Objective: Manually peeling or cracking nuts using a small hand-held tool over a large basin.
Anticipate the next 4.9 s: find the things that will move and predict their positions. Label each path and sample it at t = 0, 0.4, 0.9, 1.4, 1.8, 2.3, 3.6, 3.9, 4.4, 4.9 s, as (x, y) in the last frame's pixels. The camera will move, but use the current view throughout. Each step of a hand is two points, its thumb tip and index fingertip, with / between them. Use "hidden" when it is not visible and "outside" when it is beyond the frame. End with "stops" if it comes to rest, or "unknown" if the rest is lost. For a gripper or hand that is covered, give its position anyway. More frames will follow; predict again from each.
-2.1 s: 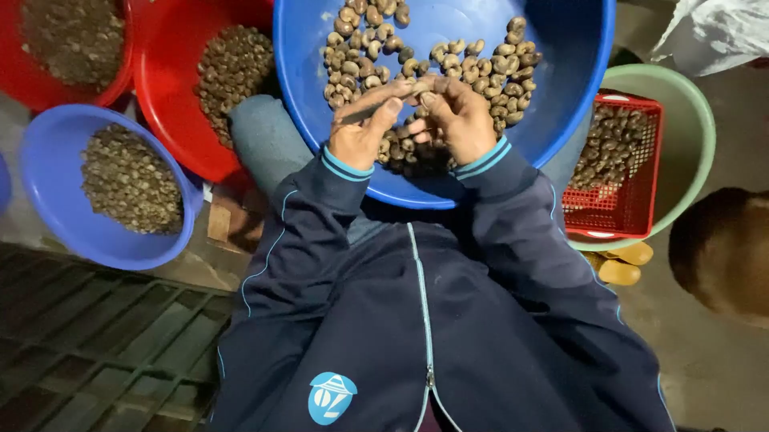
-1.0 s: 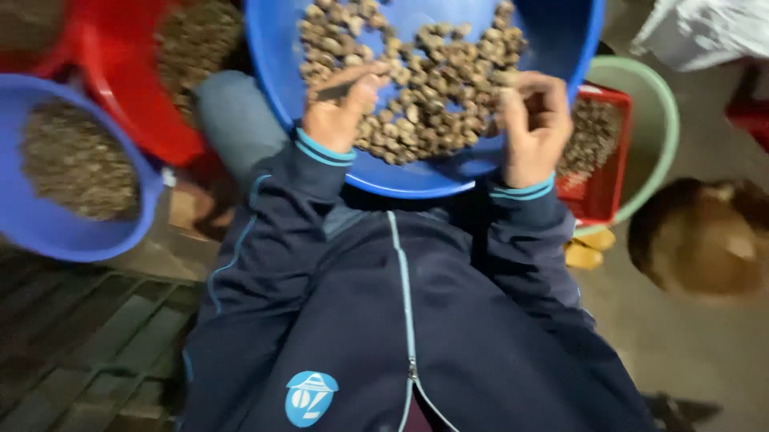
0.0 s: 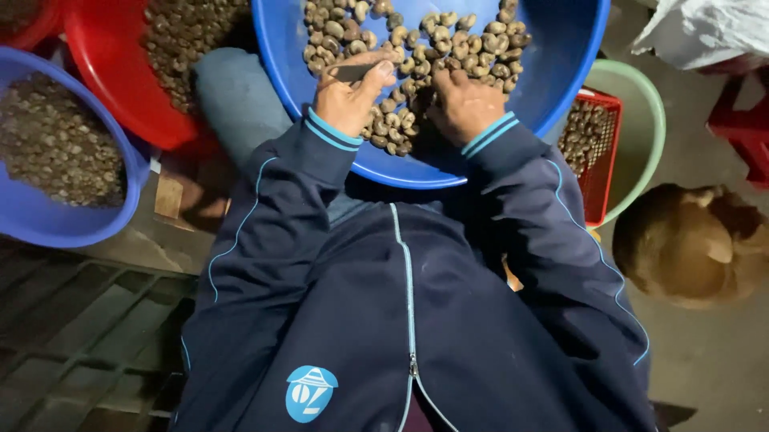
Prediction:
small dark peeling knife: (358, 71) (362, 72) (367, 83) (366, 84) (364, 85) (361, 79) (359, 82) (367, 87) (363, 86) (370, 91)
brown cashew nut: hidden (413, 70) (418, 74) (418, 82) (427, 82) hidden hidden hidden hidden hidden
left hand: (386, 70)/(391, 58) (390, 70)/(399, 59) (401, 84)/(408, 70) (400, 89)/(406, 75) (397, 82)/(404, 70) (391, 76)/(395, 65) (389, 78)/(397, 68) (397, 88)/(405, 76) (392, 85)/(401, 71) (399, 95)/(407, 82)
right hand: (434, 105)/(442, 70) (428, 81)/(420, 70) (417, 90)/(415, 56) (417, 93)/(413, 60) (424, 99)/(423, 72) (603, 149)/(619, 133) (412, 87)/(416, 73) (412, 95)/(422, 74) (410, 98)/(429, 57) (422, 93)/(415, 69)

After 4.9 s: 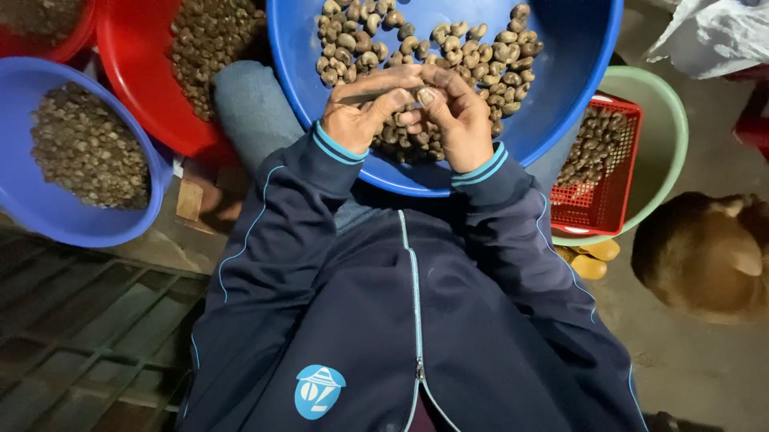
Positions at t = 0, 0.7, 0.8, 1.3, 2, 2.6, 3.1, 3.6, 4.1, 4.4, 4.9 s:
small dark peeling knife: (374, 95) (365, 84) (365, 83) (353, 72) (363, 81) (370, 96) (362, 98) (371, 97) (368, 100) (368, 99) (362, 92)
brown cashew nut: hidden hidden hidden hidden (427, 67) (425, 76) (418, 78) (429, 86) (423, 83) (425, 86) (479, 93)
left hand: (403, 98)/(411, 85) (395, 81)/(399, 69) (397, 81)/(399, 68) (379, 63)/(386, 45) (393, 76)/(403, 60) (406, 96)/(414, 83) (399, 96)/(408, 83) (407, 94)/(417, 80) (404, 100)/(410, 85) (403, 101)/(411, 88) (395, 89)/(402, 74)
right hand: (427, 96)/(421, 71) (645, 164)/(640, 158) (647, 168)/(647, 157) (409, 118)/(404, 90) (441, 75)/(436, 48) (425, 93)/(428, 58) (421, 97)/(422, 60) (429, 102)/(441, 71) (412, 97)/(436, 72) (408, 100)/(429, 86) (467, 103)/(478, 95)

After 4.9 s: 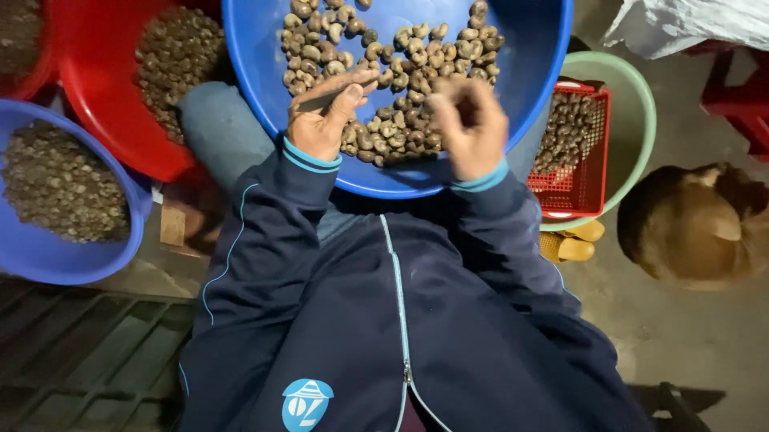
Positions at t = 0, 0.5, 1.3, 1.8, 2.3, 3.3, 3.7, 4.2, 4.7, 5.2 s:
small dark peeling knife: (327, 98) (326, 95) (305, 97) (317, 95) (342, 114) (339, 110) (339, 107) stops
brown cashew nut: hidden hidden hidden (371, 76) (396, 94) (400, 99) (405, 98) (392, 95) stops
left hand: (358, 93)/(365, 77) (356, 89)/(363, 74) (328, 71)/(324, 50) (346, 85)/(350, 68) (378, 112)/(384, 97) (375, 102)/(383, 92) (373, 98)/(380, 89) (372, 102)/(377, 97) (367, 91)/(378, 82) (369, 101)/(375, 88)
right hand: (432, 99)/(441, 90) (613, 134)/(621, 124) (354, 116)/(335, 88) (379, 88)/(383, 76) (396, 110)/(404, 85) (395, 109)/(413, 88) (402, 106)/(415, 92) (390, 111)/(412, 85) (385, 103)/(401, 88) (385, 104)/(394, 84)

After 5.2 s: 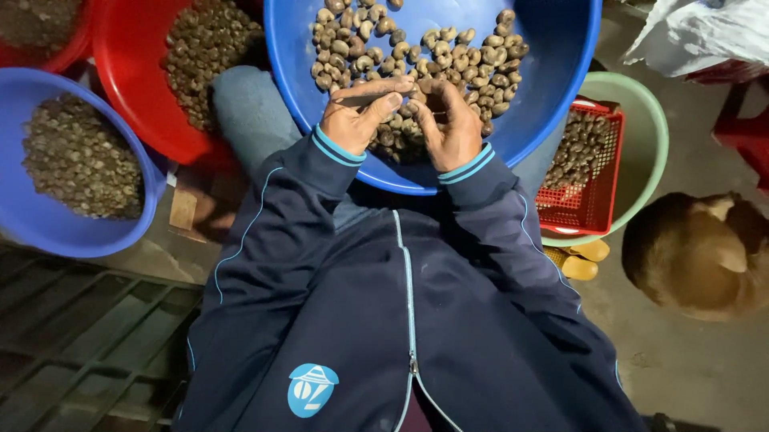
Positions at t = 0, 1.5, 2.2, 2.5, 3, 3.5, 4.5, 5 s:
small dark peeling knife: (365, 100) (372, 101) (374, 97) (375, 97) (370, 97) (336, 79) (347, 86) (353, 90)
left hand: (398, 100)/(405, 89) (402, 104)/(410, 91) (402, 99)/(411, 91) (403, 100)/(411, 93) (400, 96)/(409, 82) (353, 69)/(359, 51) (369, 71)/(373, 53) (383, 84)/(389, 68)
right hand: (413, 106)/(424, 87) (425, 105)/(428, 87) (548, 109)/(559, 92) (625, 142)/(616, 143) (600, 112)/(609, 97) (374, 109)/(364, 70) (397, 85)/(400, 75) (396, 83)/(396, 58)

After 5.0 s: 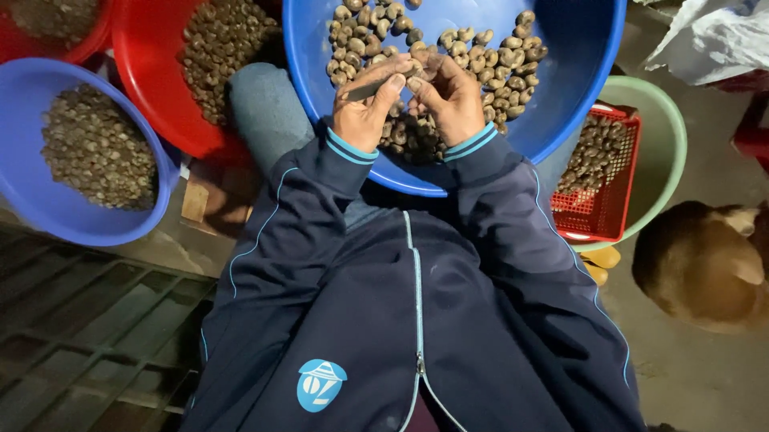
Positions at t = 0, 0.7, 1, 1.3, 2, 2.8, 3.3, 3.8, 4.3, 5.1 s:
small dark peeling knife: (370, 88) (387, 91) (388, 88) (394, 88) (394, 87) (374, 85) (378, 86) (375, 87) (378, 96) (373, 89)
brown cashew nut: (415, 70) (431, 77) (434, 76) (438, 78) (464, 77) hidden hidden hidden hidden hidden
brown cashew nut: hidden hidden hidden hidden hidden hidden hidden hidden (408, 78) (532, 80)
left hand: (400, 83)/(407, 67) (409, 78)/(419, 69) (407, 81)/(419, 65) (413, 79)/(428, 67) (420, 79)/(427, 68) (400, 80)/(406, 65) (403, 81)/(405, 65) (399, 79)/(403, 62) (407, 85)/(410, 64) (397, 82)/(398, 64)
right hand: (412, 83)/(413, 57) (432, 85)/(432, 60) (437, 83)/(432, 60) (439, 87)/(437, 62) (458, 88)/(469, 76) (607, 181)/(626, 172) (457, 81)/(456, 56) (412, 72)/(418, 62) (422, 85)/(417, 64) (523, 93)/(540, 76)

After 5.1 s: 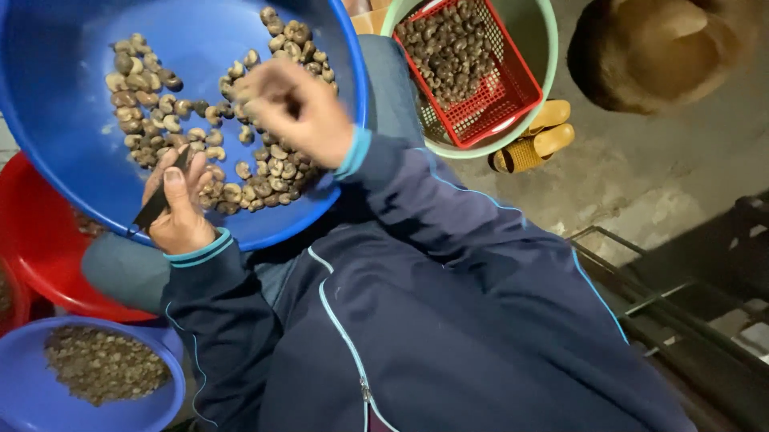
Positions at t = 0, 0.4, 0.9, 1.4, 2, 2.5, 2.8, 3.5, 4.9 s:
small dark peeling knife: (161, 196) (168, 194) (158, 190) (177, 167) (189, 167) (192, 168) (202, 165) (162, 196) (157, 202)
brown cashew nut: hidden hidden hidden hidden (232, 127) (231, 125) (232, 131) (208, 152) (217, 150)
left hand: (171, 176)/(169, 156) (183, 171)/(187, 153) (171, 172)/(170, 156) (189, 151)/(185, 141) (196, 154)/(192, 134) (198, 153)/(197, 134) (220, 150)/(213, 139) (174, 177)/(174, 159) (168, 180)/(168, 162)
right hand: (251, 110)/(244, 89) (465, 61)/(475, 48) (273, 82)/(254, 61) (260, 87)/(244, 69) (230, 132)/(226, 119) (239, 130)/(236, 123) (235, 145)/(229, 130) (211, 158)/(195, 142) (223, 152)/(213, 140)

